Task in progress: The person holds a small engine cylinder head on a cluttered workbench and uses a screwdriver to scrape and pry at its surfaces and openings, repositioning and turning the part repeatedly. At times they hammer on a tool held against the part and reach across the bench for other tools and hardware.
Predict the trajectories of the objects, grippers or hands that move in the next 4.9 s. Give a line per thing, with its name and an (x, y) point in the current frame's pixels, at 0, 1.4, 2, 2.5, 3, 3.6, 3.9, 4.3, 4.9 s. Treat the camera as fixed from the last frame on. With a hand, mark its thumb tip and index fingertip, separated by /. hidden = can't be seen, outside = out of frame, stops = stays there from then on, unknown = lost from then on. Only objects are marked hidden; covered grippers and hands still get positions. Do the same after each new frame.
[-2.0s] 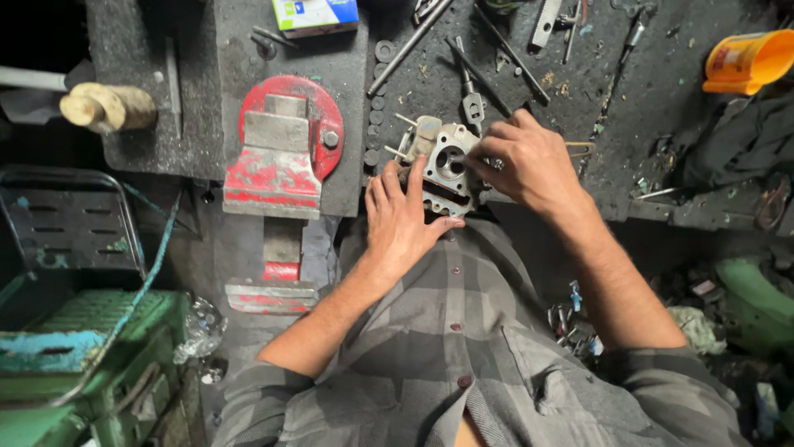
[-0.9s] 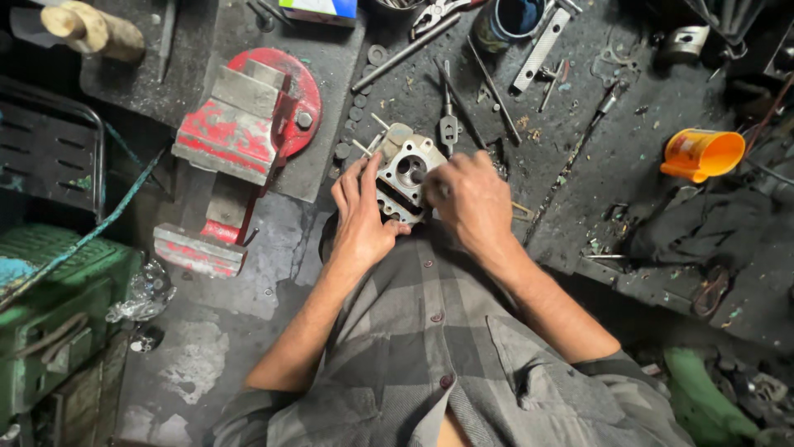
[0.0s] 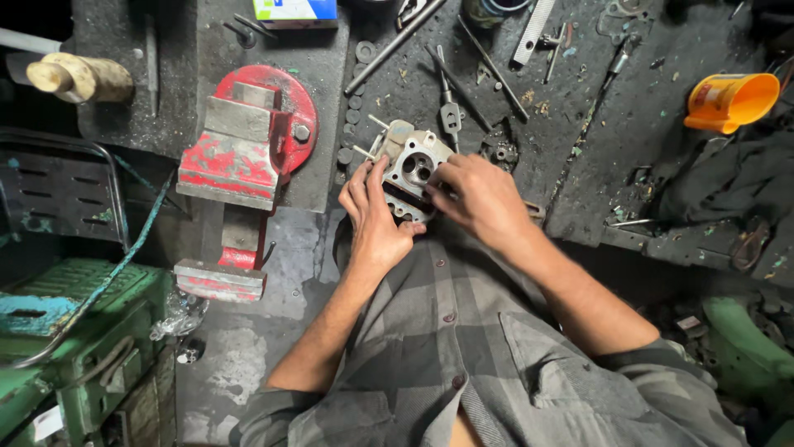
small metal engine cylinder head: (413, 174) (346, 145) (329, 142) (315, 139) (384, 160) (414, 168) (427, 179) (435, 178) (435, 175)
green-handled screwdriver: (645, 222) (645, 222) (645, 222) (645, 222) (737, 226) (675, 148) (503, 164) (474, 154) (504, 160)
dark grey rag: (734, 178) (734, 178) (725, 168) outside hidden hidden hidden hidden hidden
left hand: (422, 227)/(381, 158) (357, 184)/(334, 123) unknown
right hand: (437, 194)/(445, 183) (613, 132)/(629, 113) (755, 162)/(787, 151) outside (754, 244)/(771, 226) (757, 113)/(687, 118) (568, 138)/(517, 143) (502, 134)/(492, 140) (585, 141)/(569, 152)

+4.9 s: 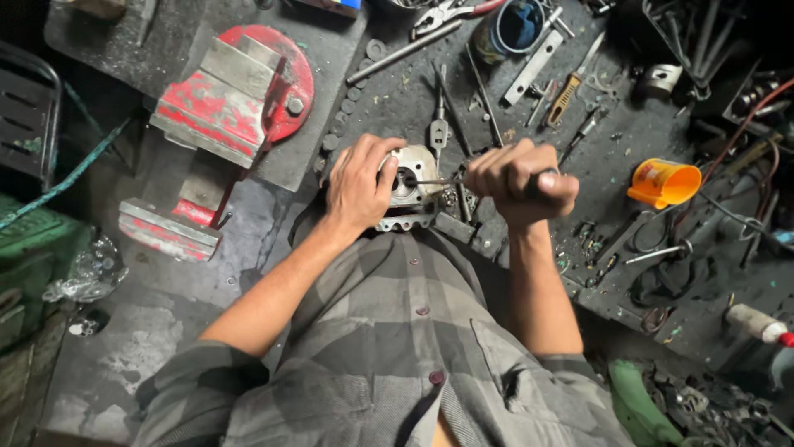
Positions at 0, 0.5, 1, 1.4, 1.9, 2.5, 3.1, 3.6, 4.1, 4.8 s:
small metal engine cylinder head: (407, 186) (417, 185) (413, 181) (420, 180) (417, 177) stops
green-handled screwdriver: (478, 183) (464, 195) (473, 190) (481, 192) (451, 141) (485, 156) (482, 187) (421, 133) (416, 109) (478, 183)
left hand: (395, 163)/(399, 145) (421, 223)/(401, 147) (418, 219)/(393, 148) (425, 214)/(392, 152) (424, 213)/(395, 148) (434, 211)/(397, 150) (435, 207)/(399, 152) (430, 208)/(388, 149) (433, 207)/(384, 151) (437, 209)/(397, 152)
right hand: (550, 183)/(532, 192) (496, 224)/(492, 214) (532, 191)/(520, 194) (563, 171)/(545, 180) (487, 118)/(486, 141) (542, 153)/(521, 173) (545, 191)/(528, 196) (401, 147)/(409, 143) (365, 118)/(351, 105) (562, 178)/(537, 187)

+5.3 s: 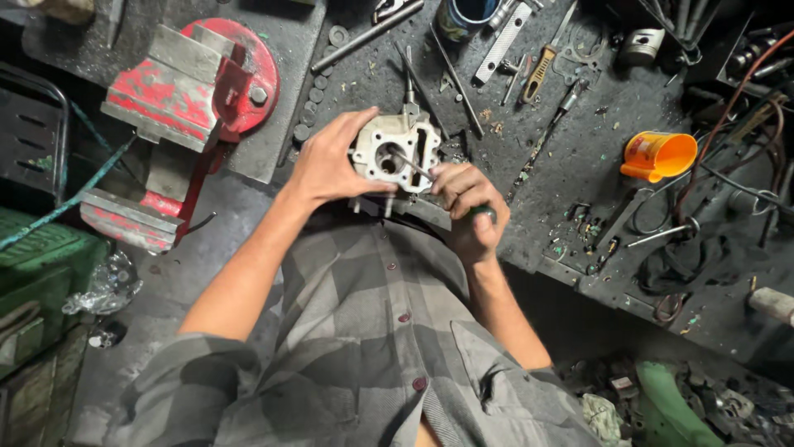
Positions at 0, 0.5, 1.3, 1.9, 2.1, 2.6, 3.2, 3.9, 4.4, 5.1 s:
small metal engine cylinder head: (396, 155) (390, 162) (392, 163) (392, 166) (395, 168) (391, 166) (395, 165) (391, 173) (386, 176) (385, 179)
green-handled screwdriver: (437, 181) (449, 177) (399, 146) (460, 147) (445, 124) (495, 136) (500, 99) (468, 120) (408, 155) (405, 156)
left hand: (391, 187)/(371, 110) (390, 171)/(355, 138) (393, 177)/(361, 143) (391, 180)/(360, 145) (393, 183)/(362, 146) (392, 182)/(365, 147) (393, 180)/(366, 144) (385, 198)/(361, 147) (383, 202)/(360, 145) (380, 206)/(361, 143)
right hand: (481, 215)/(461, 209) (501, 223)/(487, 223) (458, 161)/(468, 172) (553, 151)/(524, 173) (528, 134)/(513, 156) (606, 141)/(571, 169) (588, 116)/(538, 118) (543, 110)/(525, 143) (511, 151)/(500, 165) (481, 145)/(471, 166)

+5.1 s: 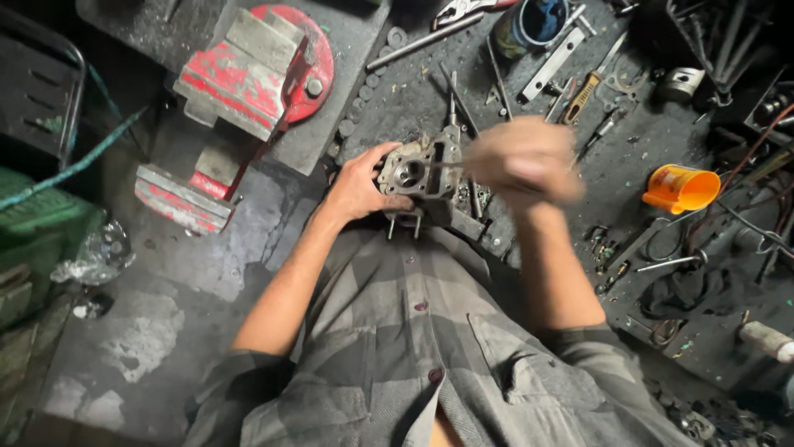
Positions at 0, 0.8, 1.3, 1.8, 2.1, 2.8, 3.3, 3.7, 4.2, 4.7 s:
small metal engine cylinder head: (418, 180) (417, 180) (422, 183) (423, 169) (431, 169) (428, 165) (433, 166) (448, 168) stops
green-handled screwdriver: (469, 165) (455, 160) (530, 179) (428, 193) (482, 196) (498, 162) (479, 193) (468, 180) (518, 212) (480, 184)
left hand: (410, 206)/(398, 142) (407, 207)/(400, 143) (412, 209)/(400, 145) (416, 193)/(401, 140) (425, 184)/(397, 143) (435, 183)/(385, 152) (445, 183)/(387, 133) (439, 207)/(454, 118) (459, 203)/(435, 127) (468, 200)/(420, 120)
right hand: (552, 165)/(529, 181) (520, 147)/(522, 170) (616, 212)/(577, 224) (426, 224)/(434, 221) (519, 253)/(518, 248) (574, 206)/(550, 202) (519, 222)/(508, 230) (507, 208)/(498, 218) (600, 256)/(568, 260) (627, 279)/(560, 255)

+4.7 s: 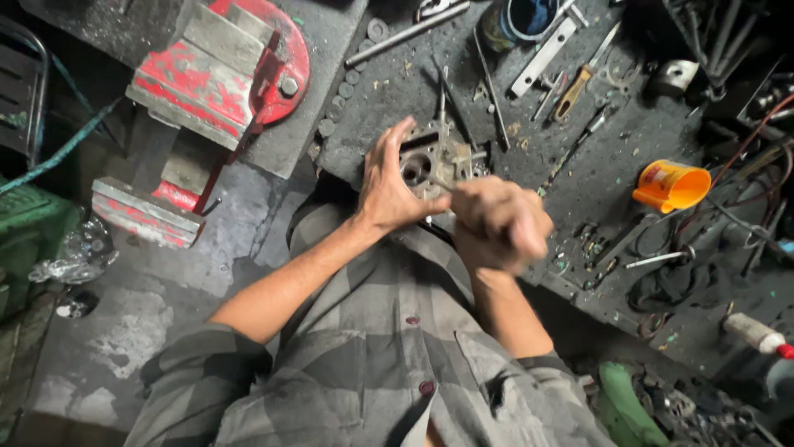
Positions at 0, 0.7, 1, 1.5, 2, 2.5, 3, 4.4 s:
small metal engine cylinder head: (431, 170) (422, 170) (423, 164) (424, 168) (426, 159) (409, 155) (411, 159) (412, 162)
green-handled screwdriver: (462, 195) (464, 184) (456, 189) (457, 205) (509, 214) (493, 213) (452, 178) (431, 184)
left hand: (454, 200)/(403, 117) (446, 197)/(401, 115) (445, 197)/(403, 115) (445, 201)/(408, 116) (432, 198)/(397, 110) (427, 190)/(364, 113) (432, 200)/(365, 123) (428, 208)/(366, 122)
right hand: (613, 303)/(545, 269) (569, 229)/(522, 230) (539, 217)/(498, 226) (521, 231)/(494, 239) (601, 247)/(560, 248) (599, 265)/(557, 238) (567, 204)/(527, 204) (536, 221)/(509, 219)

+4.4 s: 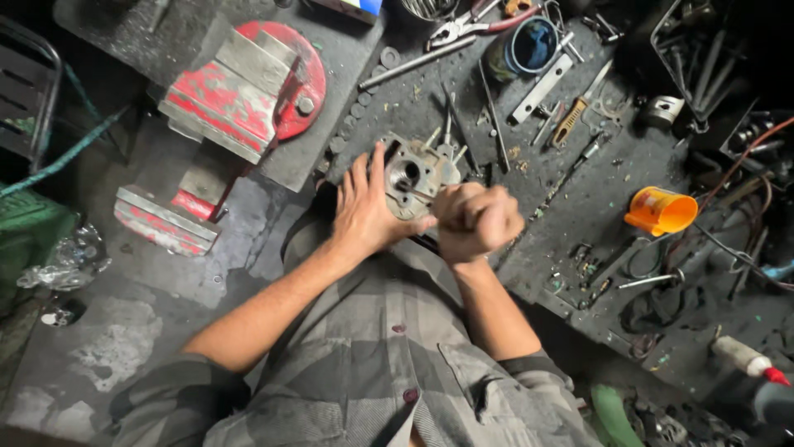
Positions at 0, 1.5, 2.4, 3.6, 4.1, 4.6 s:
small metal engine cylinder head: (416, 180) (413, 176) (418, 179) (435, 191) (410, 184) (412, 183)
green-handled screwdriver: (440, 202) (446, 202) (495, 222) (505, 213) (478, 212) (486, 217)
left hand: (430, 224)/(374, 142) (429, 219)/(373, 140) (431, 224)/(374, 143) (417, 241)/(435, 156) (402, 247)/(384, 156) (411, 234)/(398, 158)
right hand: (538, 239)/(512, 237) (544, 242)/(512, 243) (550, 247)/(526, 252) (594, 222)/(554, 233) (552, 232)/(521, 240) (566, 238)/(534, 246)

